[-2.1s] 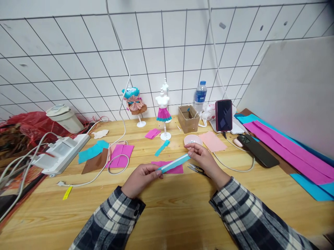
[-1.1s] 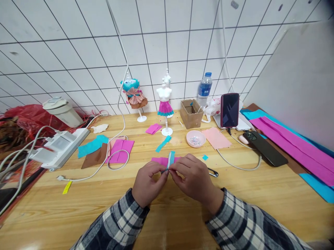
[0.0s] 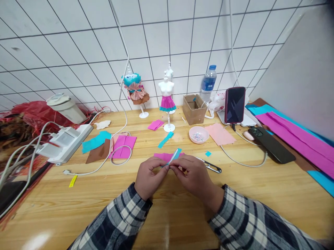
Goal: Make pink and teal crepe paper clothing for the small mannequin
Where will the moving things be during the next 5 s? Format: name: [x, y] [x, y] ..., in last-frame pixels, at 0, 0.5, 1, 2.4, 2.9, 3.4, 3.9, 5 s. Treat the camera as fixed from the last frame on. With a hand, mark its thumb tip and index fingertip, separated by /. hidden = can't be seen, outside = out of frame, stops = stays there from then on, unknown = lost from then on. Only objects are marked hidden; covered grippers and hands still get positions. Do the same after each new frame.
teal crepe paper strip: [174, 158] [174, 157] [175, 158] hidden [135, 184] [151, 177] [151, 192] [149, 210]
white tape backing strip: [173, 157] [173, 157] [174, 157] [204, 101] hidden hidden hidden hidden
right hand: [173, 167]/[170, 167] [174, 167]/[171, 168] [175, 166]/[173, 167] [213, 97]/[215, 97] [196, 92]/[195, 92] [183, 188]/[160, 165] [178, 201]/[162, 182] [177, 223]/[174, 214]

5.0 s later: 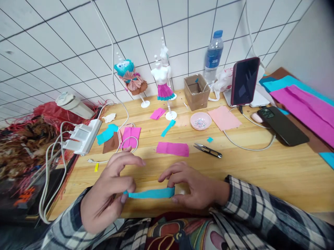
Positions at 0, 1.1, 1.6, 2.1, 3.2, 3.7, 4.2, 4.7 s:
teal crepe paper strip: [151, 194] [183, 172] [179, 171] [179, 172] [179, 170] [179, 169] [179, 170] [176, 168]
left hand: [131, 192]/[132, 199] [175, 177]/[177, 175] [173, 178]/[177, 175] [170, 176]/[176, 172] [172, 171]/[173, 172] [172, 169]/[172, 169] [174, 170]/[172, 169] [174, 172]/[174, 167]
right hand: [174, 202]/[172, 195] [194, 169]/[198, 172] [186, 181]/[186, 178] [186, 176]/[188, 175] [187, 172]/[187, 172] [186, 169]/[187, 170] stops

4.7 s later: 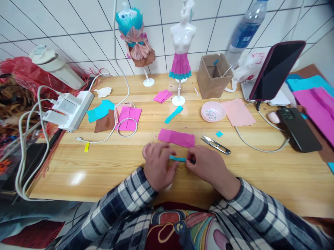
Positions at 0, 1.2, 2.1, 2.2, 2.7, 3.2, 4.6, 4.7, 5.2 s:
teal crepe paper strip: [178, 159] [186, 158] [191, 157] [192, 157] [188, 157] [186, 157] [188, 157] [191, 157] [197, 160]
left hand: [177, 163]/[177, 157] [183, 176]/[188, 165] [192, 178]/[195, 161] [192, 177]/[195, 161] [192, 177]/[194, 161] [192, 177]/[195, 161] [196, 179]/[200, 163] [196, 180]/[200, 163] [194, 161]/[196, 156]
right hand: [189, 159]/[191, 161] [205, 168]/[200, 164] [207, 162]/[206, 160] [208, 163]/[207, 158] [206, 165]/[203, 158] [206, 163]/[206, 165] [211, 163]/[215, 160] [215, 163]/[212, 158] [207, 164]/[206, 163]

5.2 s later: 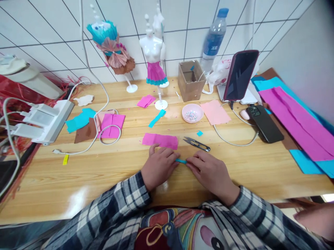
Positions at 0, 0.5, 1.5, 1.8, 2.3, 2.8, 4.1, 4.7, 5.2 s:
teal crepe paper strip: [180, 161] [176, 158] [172, 162] [170, 164] [160, 161] [162, 167] [159, 169] [159, 170] [156, 169]
left hand: [177, 163]/[180, 158] [173, 159]/[178, 158] [163, 164]/[166, 162] [148, 166]/[157, 160] [149, 162]/[151, 157] [148, 164]/[151, 166] [149, 169]/[147, 169] stops
right hand: [189, 164]/[189, 163] [179, 161]/[178, 160] [187, 163]/[185, 163] [198, 167]/[190, 166] [168, 166]/[170, 164] [175, 166]/[174, 168] [168, 167]/[171, 170] [172, 169]/[169, 169] [173, 173]/[162, 171]

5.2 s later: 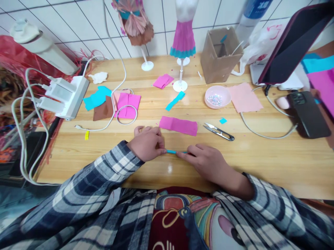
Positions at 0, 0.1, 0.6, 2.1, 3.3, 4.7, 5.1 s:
teal crepe paper strip: [172, 152] [172, 152] [171, 150] [179, 151] [182, 145] [177, 154] [181, 157]
left hand: [166, 152]/[162, 150] [165, 151]/[161, 150] [162, 146]/[158, 146] [177, 144]/[181, 145] [182, 153]/[173, 121] [181, 154]/[179, 158] [181, 157]/[178, 160]
right hand: [190, 158]/[178, 155] [190, 158]/[178, 154] [189, 158]/[179, 154] [188, 153]/[190, 148] [178, 154]/[181, 143] [190, 145]/[182, 149] [188, 157]/[187, 160]

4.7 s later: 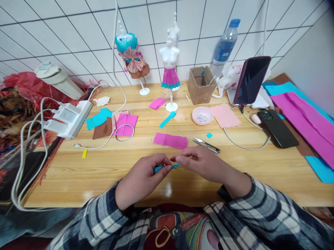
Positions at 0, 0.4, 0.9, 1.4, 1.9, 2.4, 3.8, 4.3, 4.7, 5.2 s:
teal crepe paper strip: [168, 167] [173, 170] [172, 168] [174, 165] [164, 167] [163, 153] [168, 157] [174, 156] [171, 152] [166, 154]
black thread snips: [207, 146] [207, 146] [207, 146] [207, 146] [207, 146] [207, 146] [207, 146] [208, 145] [208, 145] [186, 161]
left hand: [172, 167]/[170, 171] [172, 169]/[170, 174] [172, 168]/[170, 171] [162, 166]/[159, 173] [163, 166]/[163, 169] [155, 151]/[156, 151] [172, 178]/[176, 143] [176, 161]/[172, 163] [172, 154]/[172, 157] [174, 149]/[172, 150]
right hand: [179, 158]/[173, 163] [179, 170]/[178, 173] [181, 163]/[177, 160] [189, 162]/[189, 165] [168, 171]/[163, 163] [173, 157]/[169, 154] [175, 162]/[175, 159] [193, 150]/[192, 144] [210, 146]/[212, 148] [185, 163]/[179, 161]

